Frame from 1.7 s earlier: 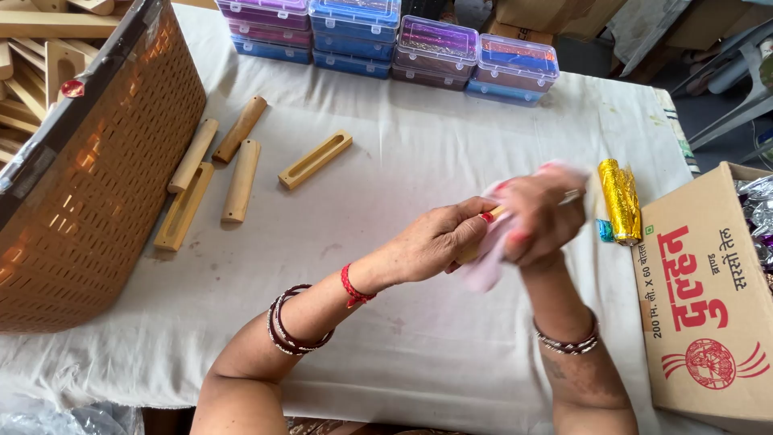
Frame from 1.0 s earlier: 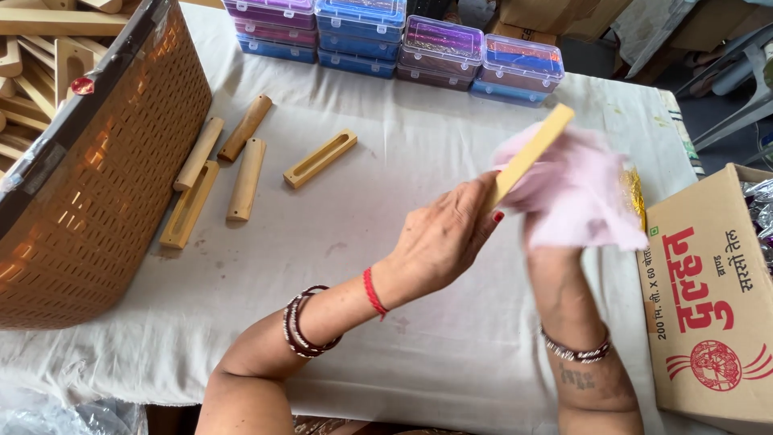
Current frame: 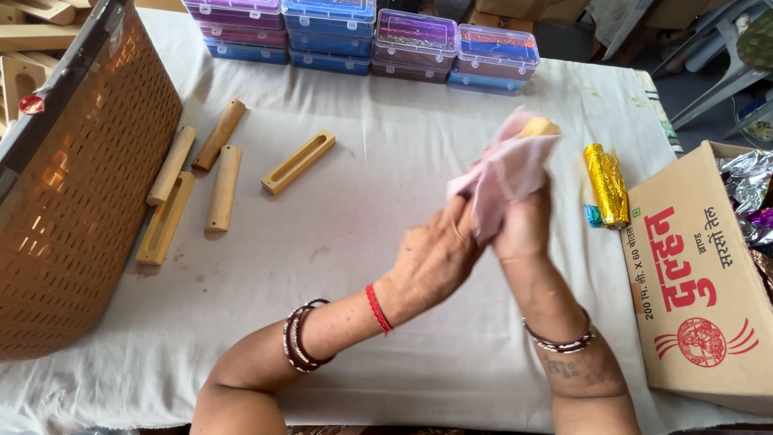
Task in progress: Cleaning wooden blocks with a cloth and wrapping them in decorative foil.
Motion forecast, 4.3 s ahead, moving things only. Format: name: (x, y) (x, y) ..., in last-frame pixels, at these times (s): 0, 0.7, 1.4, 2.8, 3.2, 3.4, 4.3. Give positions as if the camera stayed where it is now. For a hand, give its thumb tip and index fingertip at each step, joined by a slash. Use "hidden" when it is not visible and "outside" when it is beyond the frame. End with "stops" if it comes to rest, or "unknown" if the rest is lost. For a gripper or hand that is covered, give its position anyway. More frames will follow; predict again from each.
pink cloth: (505, 172) (548, 155) (554, 158) (442, 241) (446, 217) (447, 225) (574, 159)
slotted light wooden block: (507, 172) (513, 192) hidden (497, 178) (502, 170) (502, 172) (503, 162)
left hand: (480, 238)/(481, 200) (498, 246)/(500, 193) (499, 244)/(503, 192) (460, 232)/(454, 216) (448, 233)/(456, 198) (445, 239)/(446, 216) (461, 203)/(463, 176)
right hand: (501, 162)/(505, 143) (564, 152)/(550, 127) (571, 149)/(554, 131) (424, 224)/(434, 198) (450, 230)/(447, 157) (439, 248)/(434, 161) (586, 147)/(561, 131)

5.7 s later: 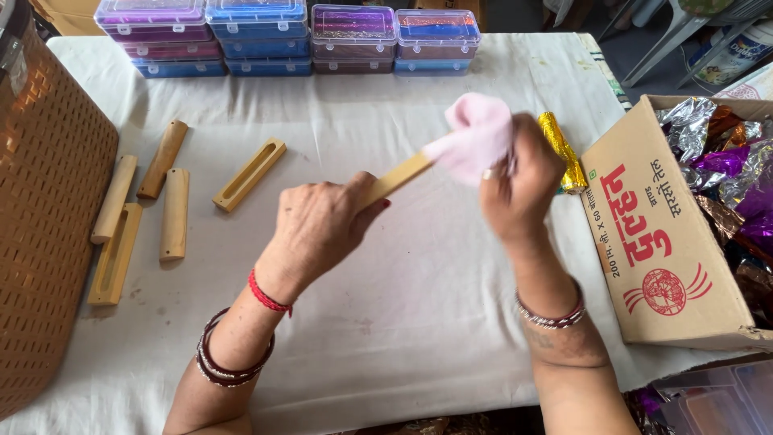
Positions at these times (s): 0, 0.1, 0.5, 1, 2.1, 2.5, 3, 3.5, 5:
pink cloth: (476, 137) (389, 228) (473, 161) (512, 145) (417, 164) (502, 154) (420, 171) (426, 153) (435, 126)
slotted light wooden block: (399, 176) (433, 180) (413, 188) (436, 199) (403, 196) (408, 171) (405, 224) (415, 209) (443, 158)
left hand: (385, 204)/(358, 201) (376, 223)/(375, 210) (396, 210)/(378, 203) (420, 224)/(434, 218) (408, 208)/(409, 188) (390, 185)/(402, 174) (403, 204)/(423, 200) (410, 208)/(420, 196) (426, 224)/(421, 164)
right hand: (470, 139)/(479, 133) (400, 191)/(402, 161) (450, 144)/(465, 131) (490, 133)/(515, 112) (393, 177)/(399, 125) (497, 134)/(514, 113) (443, 162)/(430, 142) (447, 170)/(426, 143) (454, 140)/(431, 132)

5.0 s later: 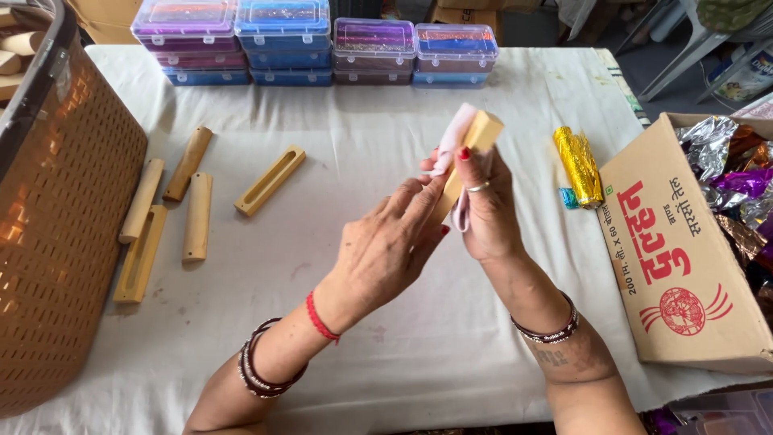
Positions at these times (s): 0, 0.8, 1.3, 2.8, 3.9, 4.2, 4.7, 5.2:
pink cloth: (454, 139) (448, 185) (446, 201) (431, 188) (433, 191) (384, 231) (430, 182) (439, 173)
slotted light wooden block: (461, 169) (396, 216) (412, 216) (410, 218) (410, 216) (420, 214) (417, 214) (413, 210)
left hand: (444, 232)/(441, 175) (401, 223)/(395, 196) (388, 244)/(380, 220) (396, 244)/(385, 225) (386, 231)/(383, 219) (395, 253)/(385, 217) (388, 232)/(385, 226) (377, 223)/(382, 210)
right hand: (473, 152)/(450, 144) (393, 240)/(407, 224) (446, 214)/(442, 186) (438, 203)/(437, 187) (438, 205)/(431, 188) (402, 236)/(397, 214) (446, 192)/(442, 179) (453, 191)/(446, 179)

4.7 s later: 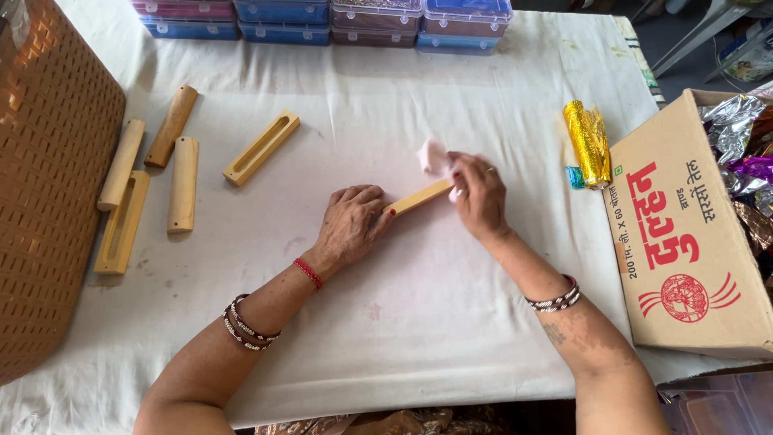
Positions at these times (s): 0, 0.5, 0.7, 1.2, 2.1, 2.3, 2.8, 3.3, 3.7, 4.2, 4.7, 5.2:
pink cloth: (436, 162) (445, 152) (455, 155) (448, 154) (375, 193) (415, 170) (383, 193) (394, 196) (448, 158) stops
slotted light wooden block: (422, 196) (416, 191) (415, 189) (412, 196) (424, 195) (417, 199) (419, 187) (418, 189) (399, 180) (326, 142) stops
slotted light wooden block: (261, 147) (261, 147) (261, 147) (261, 147) (261, 147) (261, 147) (261, 147) (261, 147) (261, 147) (261, 147) (275, 137) (401, 192)
left hand: (390, 214)/(387, 207) (379, 204)/(384, 190) (389, 216)/(375, 189) (392, 231)/(378, 211) (387, 217)/(385, 209) (385, 209)/(382, 206) (383, 227)/(384, 205) (392, 231)/(387, 191) (375, 201)/(364, 184) (314, 158)/(297, 164) (272, 159)/(264, 117) (371, 203)/(377, 181)
right hand: (453, 174)/(449, 159) (459, 172)/(453, 159) (465, 171)/(463, 145) (467, 168)/(465, 159) (412, 207)/(397, 199) (460, 179)/(439, 170) (420, 202)/(409, 200) (396, 225)/(383, 211) (460, 172)/(457, 163) (454, 178)/(451, 171) (461, 179)/(458, 160) (460, 181)/(459, 162)

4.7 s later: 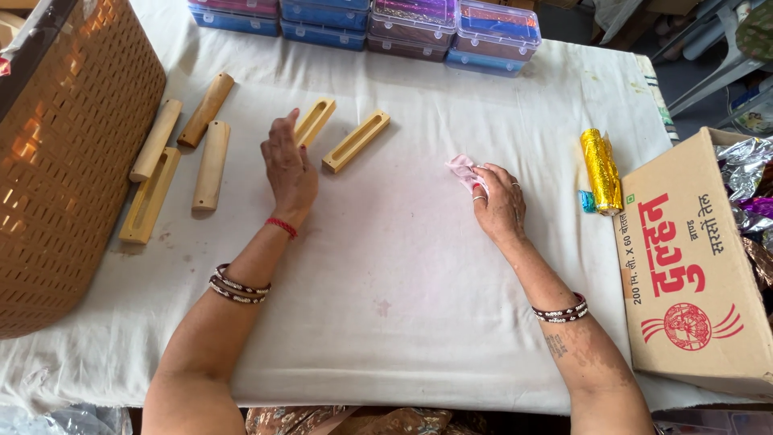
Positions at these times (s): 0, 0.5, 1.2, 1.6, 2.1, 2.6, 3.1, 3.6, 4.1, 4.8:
pink cloth: (465, 172) (464, 173) (455, 165) (428, 189) (407, 207) (408, 208) (435, 179) (465, 180) (435, 187) (424, 203)
slotted light wooden block: (306, 130) (420, 195) (423, 199) (424, 206) (437, 212) (441, 202) (437, 208) stops
left hand: (300, 151)/(298, 111) (390, 203)/(398, 183) (403, 230)/(388, 205) (405, 234)/(391, 207) (401, 215)/(395, 212) (406, 238)/(395, 210) stops
right hand: (479, 190)/(477, 171) (477, 191)/(477, 173) (475, 185)/(469, 170) (454, 205)/(442, 193) (429, 215)/(416, 200) (408, 233)/(410, 215) (447, 197)/(443, 181) (470, 188)/(468, 173) (436, 210)/(428, 181) (444, 211)/(423, 191)

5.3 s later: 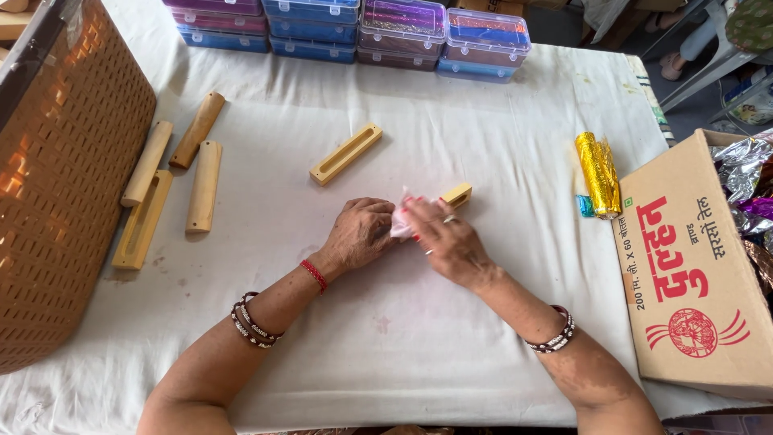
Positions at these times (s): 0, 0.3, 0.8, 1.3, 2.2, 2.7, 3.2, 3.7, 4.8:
pink cloth: (405, 219) (452, 183) (483, 200) (402, 219) (457, 190) (408, 208) (398, 221) (448, 189) (451, 187)
left hand: (400, 233)/(397, 223) (396, 220)/(390, 223) (401, 240)/(389, 214) (406, 252)/(400, 217) (396, 220)/(393, 220) (399, 243)/(393, 216) (400, 240)/(398, 227) (400, 229)/(397, 212) (403, 233)/(391, 234)
right hand: (420, 226)/(416, 201) (465, 199)/(450, 179) (498, 233)/(474, 184) (419, 244)/(403, 209) (468, 215)/(463, 184) (434, 233)/(417, 202) (419, 236)/(410, 212) (468, 199)/(465, 184) (464, 198)/(470, 182)

